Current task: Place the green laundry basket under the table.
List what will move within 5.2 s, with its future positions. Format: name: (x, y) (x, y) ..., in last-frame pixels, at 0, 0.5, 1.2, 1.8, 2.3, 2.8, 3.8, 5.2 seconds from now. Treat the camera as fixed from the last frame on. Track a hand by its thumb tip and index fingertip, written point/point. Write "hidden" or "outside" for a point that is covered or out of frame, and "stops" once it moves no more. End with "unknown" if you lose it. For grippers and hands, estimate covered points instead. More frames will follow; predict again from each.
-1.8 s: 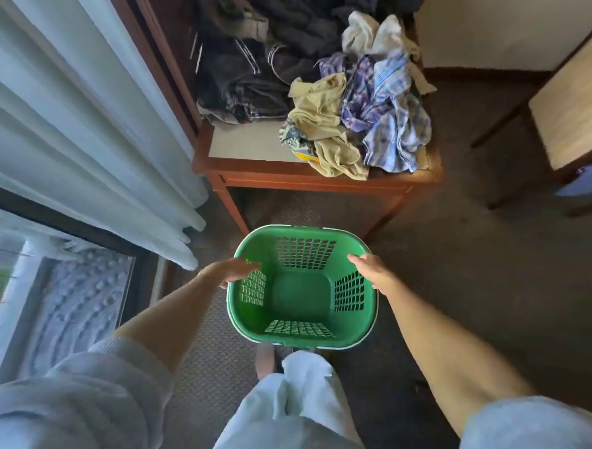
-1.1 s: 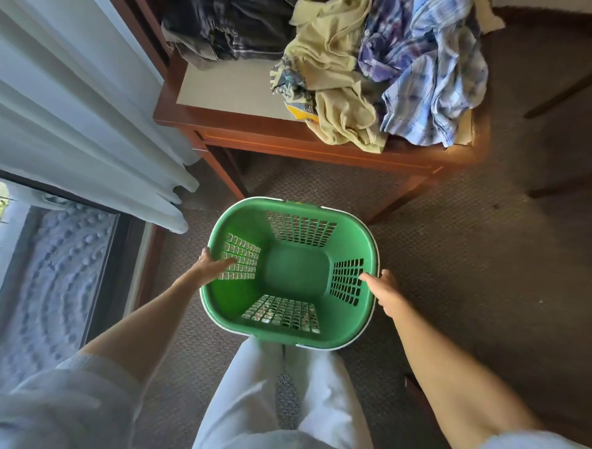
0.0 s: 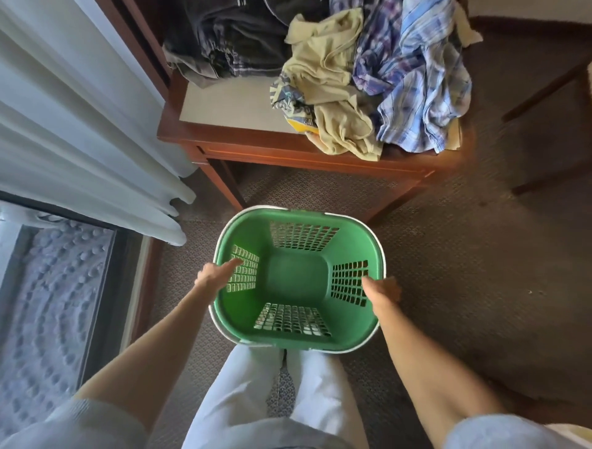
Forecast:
green laundry basket: (297, 279) (297, 281) (291, 295) (366, 342) (550, 367) outside outside outside
left hand: (245, 257)/(221, 273) (235, 254)/(223, 271) (278, 256)/(277, 287) (371, 261)/(358, 292) (537, 283)/(540, 317) outside outside outside
right hand: (360, 280)/(379, 289) (367, 276)/(379, 293) (338, 253)/(330, 290) (444, 291)/(428, 327) outside outside outside outside

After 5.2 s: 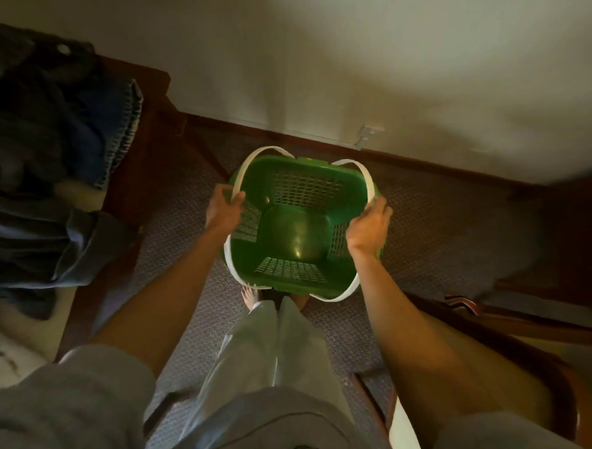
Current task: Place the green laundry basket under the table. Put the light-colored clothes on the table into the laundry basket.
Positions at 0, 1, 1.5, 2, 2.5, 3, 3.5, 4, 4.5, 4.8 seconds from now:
green laundry basket: (301, 227) (297, 228) (290, 264) stops
left hand: (241, 194)/(234, 193) (233, 210)/(207, 199) (90, 268)/(109, 266) outside outside unknown
right hand: (365, 209)/(372, 202) (344, 229)/(379, 218) (173, 234)/(180, 235) outside outside outside outside outside outside outside

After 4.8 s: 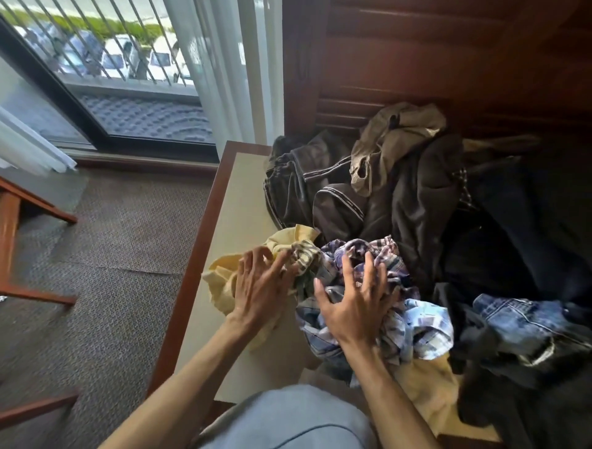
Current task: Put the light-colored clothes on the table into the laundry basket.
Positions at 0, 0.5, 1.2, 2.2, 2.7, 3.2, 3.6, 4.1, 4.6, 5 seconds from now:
blue and purple plaid clothes: (365, 304) (353, 299) (395, 299) outside outside outside hidden hidden hidden hidden
yellow printed T-shirt: (257, 276) (261, 279) (264, 258) (516, 448) outside outside outside stops
white cloth: (416, 384) (416, 384) (416, 384) (416, 384) (416, 384) (416, 384) (416, 384) (416, 384) (402, 397) (332, 335)
left hand: (291, 266)/(285, 248) (306, 268)/(287, 251) (305, 253)/(280, 247) outside outside outside outside outside (414, 386)/(383, 328) (346, 319)/(316, 281)
right hand: (321, 282)/(346, 257) (312, 276)/(330, 276) (369, 259)/(379, 276) outside outside outside outside outside (420, 387)/(447, 372) (355, 335)/(351, 329)

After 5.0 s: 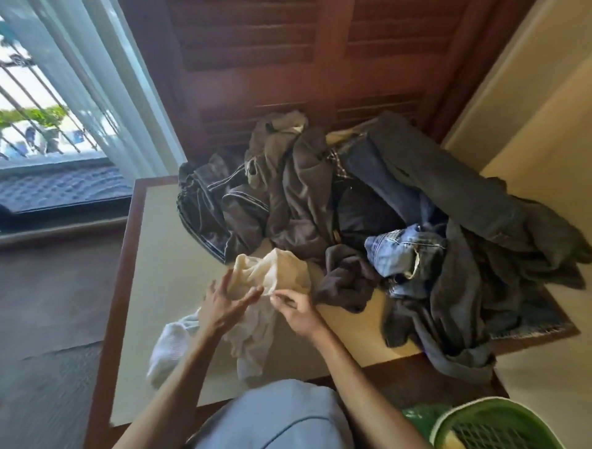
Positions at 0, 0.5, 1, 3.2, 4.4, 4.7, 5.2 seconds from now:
white cloth: (248, 301) (246, 311) (209, 316) (168, 323) (168, 323) (168, 323) (161, 345)
dark shorts with white stripes: (220, 208) (220, 208) (220, 208) (220, 208) (259, 237) (280, 271) (270, 283)
khaki brown shorts: (276, 144) (276, 144) (276, 144) (330, 149) (313, 161) stops
left hand: (261, 287)/(234, 269) (271, 268)/(251, 261) (205, 282)/(186, 288) (222, 273)/(184, 252) (266, 253)/(264, 223) (264, 275)/(243, 246) (204, 318)/(163, 305)
right hand: (273, 299)/(271, 296) (274, 275)/(274, 277) (312, 215)/(310, 203) (357, 78)/(366, 78) (278, 201)/(280, 189) (279, 219)/(275, 239) (241, 301)/(239, 249)

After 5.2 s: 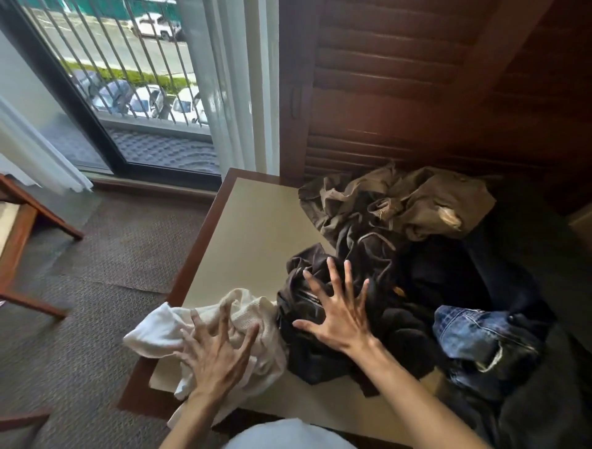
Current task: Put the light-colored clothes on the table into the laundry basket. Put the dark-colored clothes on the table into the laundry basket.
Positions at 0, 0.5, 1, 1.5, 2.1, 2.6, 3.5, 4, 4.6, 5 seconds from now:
white cloth: (217, 343) (232, 313) (229, 337) outside outside outside outside hidden hidden hidden
dark shorts with white stripes: (326, 315) (319, 313) (328, 360) outside outside outside outside hidden hidden hidden
dark gray sweatpants: (375, 259) (375, 259) (375, 259) (375, 259) (375, 259) (375, 259) (375, 259) (375, 259) (369, 279) (332, 303)
left hand: (257, 327)/(225, 299) (273, 300)/(264, 294) (268, 312)/(260, 308) outside outside outside outside (450, 398)/(434, 379) (379, 289)/(353, 263) (318, 290)/(299, 275)
right hand: (295, 324)/(308, 272) (282, 288)/(298, 283) (323, 315)/(334, 323) outside outside outside outside (485, 430)/outside (370, 310)/(401, 293) (325, 312)/(318, 306)

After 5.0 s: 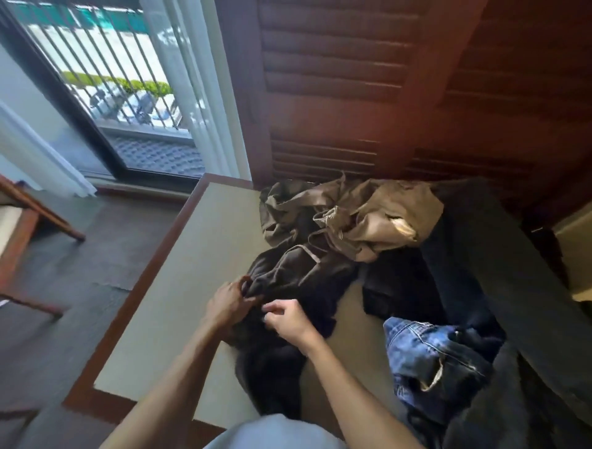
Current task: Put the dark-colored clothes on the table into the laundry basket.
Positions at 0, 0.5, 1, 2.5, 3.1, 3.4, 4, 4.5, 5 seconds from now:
khaki brown shorts: (361, 215) (358, 214) (351, 211) (332, 314) (324, 319) (326, 312) (320, 304) (392, 374) outside
dark gray sweatpants: (282, 310) (274, 298) (271, 262) (226, 296) (218, 294) (231, 288) (214, 279) (240, 289) outside
shiny blue shorts: (324, 310) (324, 310) (324, 310) (324, 310) (324, 310) (324, 310) (258, 297) (191, 369) outside
left hand: (263, 296)/(250, 280) (236, 310)/(227, 286) (311, 233)/(285, 219) (227, 310)/(223, 294) (255, 276)/(234, 245) (273, 298)/(254, 282) (231, 264)/(221, 268) (281, 271)/(263, 268) outside
right hand: (265, 319)/(261, 313) (318, 230)/(341, 198) (305, 201)/(334, 196) (289, 378)/(302, 339) (275, 311)/(313, 281) (280, 306)/(298, 288) (308, 285)/(324, 283) (373, 313)/(409, 311) unknown

